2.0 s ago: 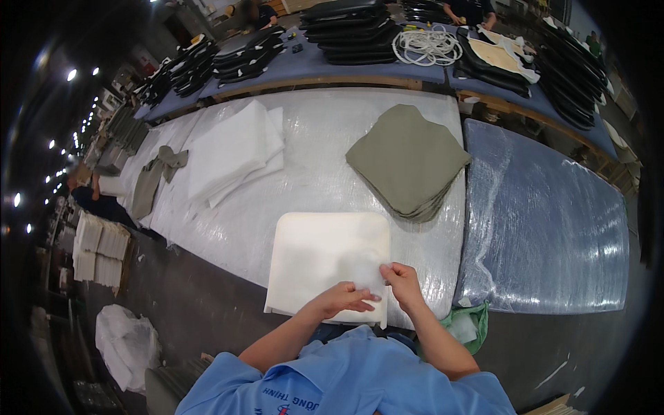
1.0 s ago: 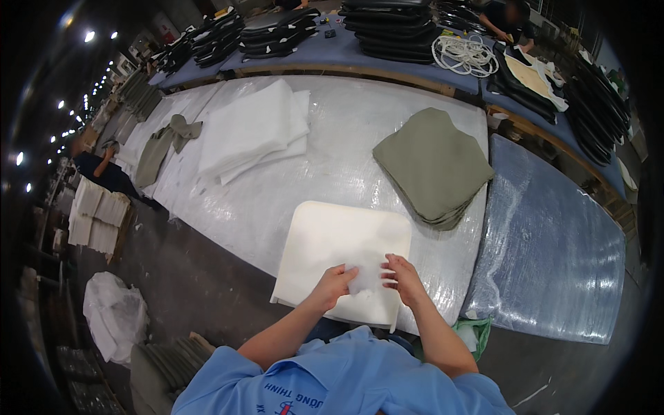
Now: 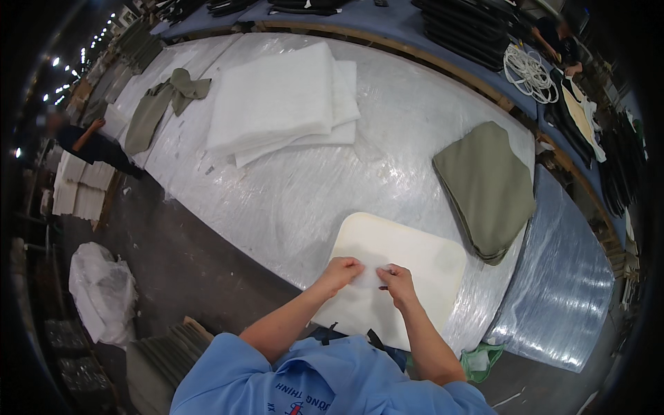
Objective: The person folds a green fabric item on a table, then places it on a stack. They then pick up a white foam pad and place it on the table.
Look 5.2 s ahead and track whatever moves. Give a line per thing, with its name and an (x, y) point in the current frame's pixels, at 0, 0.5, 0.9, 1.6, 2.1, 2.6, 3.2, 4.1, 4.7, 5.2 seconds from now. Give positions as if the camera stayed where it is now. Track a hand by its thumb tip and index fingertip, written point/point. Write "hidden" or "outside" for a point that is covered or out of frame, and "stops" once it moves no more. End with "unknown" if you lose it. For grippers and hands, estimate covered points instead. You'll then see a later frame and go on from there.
small white batting scrap: (369, 276) (370, 262) (359, 238) hidden hidden hidden hidden hidden hidden hidden
left hand: (364, 267)/(365, 270) (363, 257)/(361, 261) (351, 249)/(347, 234) (360, 244)/(357, 218) (358, 244)/(354, 217) (373, 234)/(371, 210) (373, 235)/(376, 213) (317, 305)/(306, 284) (303, 172)/(306, 161) (317, 123)/(317, 117)
right hand: (377, 269)/(376, 273) (377, 254)/(376, 255) (369, 226)/(371, 223) (353, 245)/(363, 222) (354, 239)/(365, 219) (449, 252)/(468, 245) (475, 263)/(484, 257) (433, 266)/(454, 253) (392, 278)/(417, 272) (362, 276)/(390, 273)

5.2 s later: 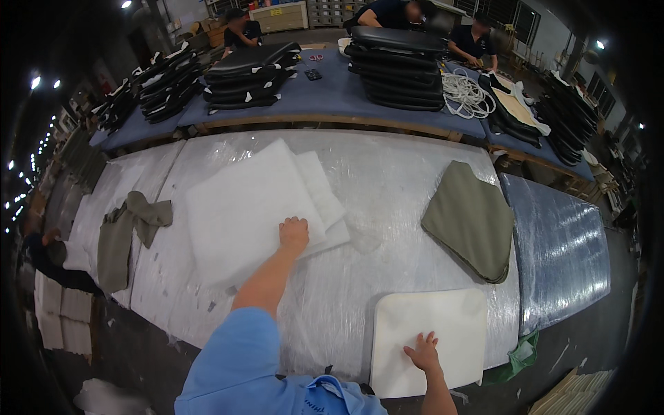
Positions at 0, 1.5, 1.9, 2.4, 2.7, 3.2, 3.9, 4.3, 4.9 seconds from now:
white batting sheet: (249, 211) (211, 196) (125, 185) (241, 398) outside outside (393, 405) (437, 368) (417, 322)
left hand: (306, 232)/(303, 226) (183, 178)/(183, 167) (88, 243)/(77, 226) (307, 396)/(302, 391) outside outside outside/(311, 412) (384, 355)/(377, 345) (372, 314)/(361, 321)
right hand: (402, 349)/(422, 333) (400, 352)/(423, 332) (402, 353)/(418, 328) (309, 409)/(299, 379) outside outside (480, 388)/(482, 372) (524, 323)/(524, 314) (475, 282)/(479, 272)

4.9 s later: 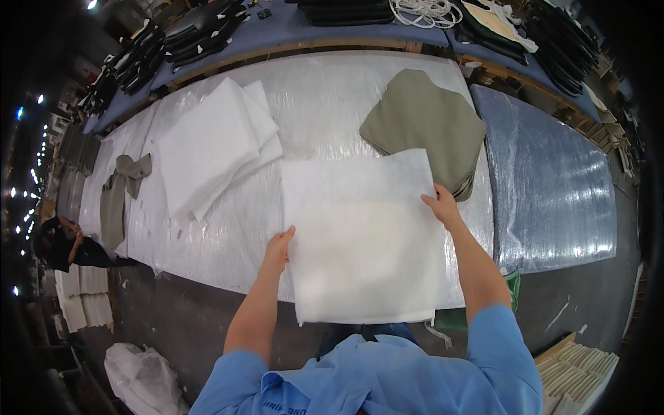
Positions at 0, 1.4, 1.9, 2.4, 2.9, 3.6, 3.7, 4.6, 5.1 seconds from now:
white batting sheet: (361, 239) (371, 249) stops
left hand: (296, 223)/(294, 233) (298, 276)/(298, 278) (291, 278)/(291, 286) (287, 261)/(291, 268) (292, 239)/(294, 250) (297, 217)/(298, 225) (293, 218)/(294, 226) (289, 196)/(289, 204) (279, 201)/(278, 208)
right hand: (426, 195)/(433, 185) (437, 282)/(438, 284) (442, 285)/(443, 290) (446, 269)/(446, 270) (446, 252)/(446, 258) (438, 221)/(439, 229) (444, 221)/(443, 228) (441, 195)/(443, 207) (446, 198)/(447, 210)

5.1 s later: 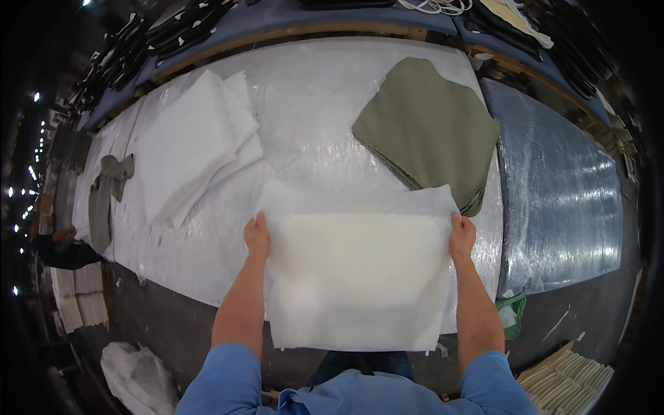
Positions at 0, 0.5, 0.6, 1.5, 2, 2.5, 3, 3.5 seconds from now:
left hand: (261, 210)/(262, 217) (270, 231)/(278, 240) (277, 244)/(282, 250) (267, 239)/(270, 243) (273, 284)/(273, 286) (270, 277)/(269, 278) (287, 316)/(285, 310) (277, 305)/(274, 294)
right hand: (454, 212)/(454, 226) (449, 227)/(444, 235) (445, 238)/(443, 249) (459, 236)/(454, 244) (446, 276)/(447, 280) (455, 274)/(457, 280) (442, 314)/(444, 316) (450, 307)/(450, 310)

